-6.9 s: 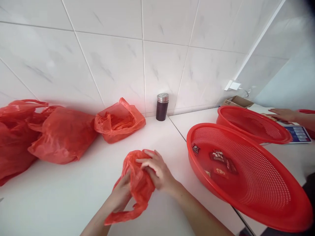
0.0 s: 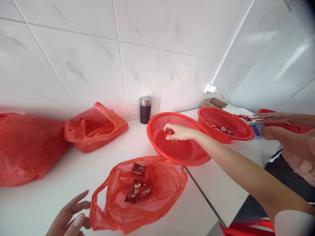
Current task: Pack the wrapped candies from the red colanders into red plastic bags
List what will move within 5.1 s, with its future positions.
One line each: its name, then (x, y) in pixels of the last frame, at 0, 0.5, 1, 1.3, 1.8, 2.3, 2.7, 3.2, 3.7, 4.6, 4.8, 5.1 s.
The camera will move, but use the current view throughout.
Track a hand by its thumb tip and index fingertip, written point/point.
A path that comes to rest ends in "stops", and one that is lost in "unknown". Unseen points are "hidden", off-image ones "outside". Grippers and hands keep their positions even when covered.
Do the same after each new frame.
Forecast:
red plastic bag: (142, 193) (124, 195) (84, 227) (103, 190) (93, 211) (100, 190) (107, 185) (105, 182) (109, 196) (109, 192) (117, 188) (120, 174)
right hand: (166, 139)/(164, 135) (155, 198)/(148, 187) (176, 135)/(159, 144) (153, 128)/(131, 136) (79, 130)/(56, 119) (88, 140)/(94, 134) (102, 135)/(104, 131) (109, 141)/(102, 140) (98, 173)/(88, 172) (114, 160)/(109, 151) (125, 163)/(120, 153) (135, 153)/(131, 148)

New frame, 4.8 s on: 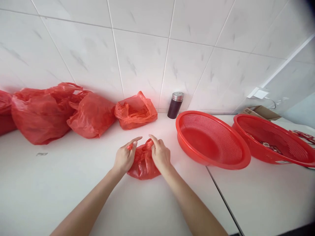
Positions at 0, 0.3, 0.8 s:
red plastic bag: (144, 163) (145, 154) (145, 152)
left hand: (135, 142)/(139, 138) (132, 141)/(133, 143) (126, 142)/(128, 142)
right hand: (154, 145)/(151, 136) (161, 140)/(157, 136) (165, 139)/(163, 137)

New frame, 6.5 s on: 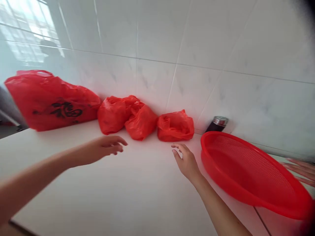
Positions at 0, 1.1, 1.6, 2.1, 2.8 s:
red plastic bag: hidden (196, 119) (194, 154) (188, 166) (195, 172)
left hand: (122, 146)/(125, 145) (173, 131)/(168, 118) (200, 153)/(195, 148) (182, 164)/(179, 164) (186, 167)/(185, 161)
right hand: (175, 150)/(172, 146) (212, 113)/(212, 115) (211, 139)/(208, 139) (213, 161)/(210, 160) (208, 155)/(211, 153)

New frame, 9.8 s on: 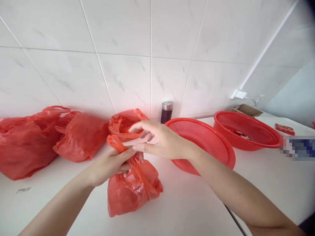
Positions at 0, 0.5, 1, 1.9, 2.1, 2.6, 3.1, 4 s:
red plastic bag: (133, 186) (136, 175) (134, 177) (132, 183) (131, 183) (124, 173) (128, 170) (130, 171)
left hand: (138, 148)/(140, 161) (142, 162)/(144, 165) (139, 161)/(137, 161) (126, 164)/(132, 154) (124, 162)/(130, 153) (102, 181)/(109, 174) (111, 165)/(118, 159) (118, 163)/(120, 163)
right hand: (135, 145)/(129, 138) (145, 148)/(138, 147) (142, 147)/(133, 147) (137, 154)/(138, 156) (141, 145)/(143, 145) (144, 147)/(143, 144) (138, 157)/(137, 158) (139, 157)/(140, 160)

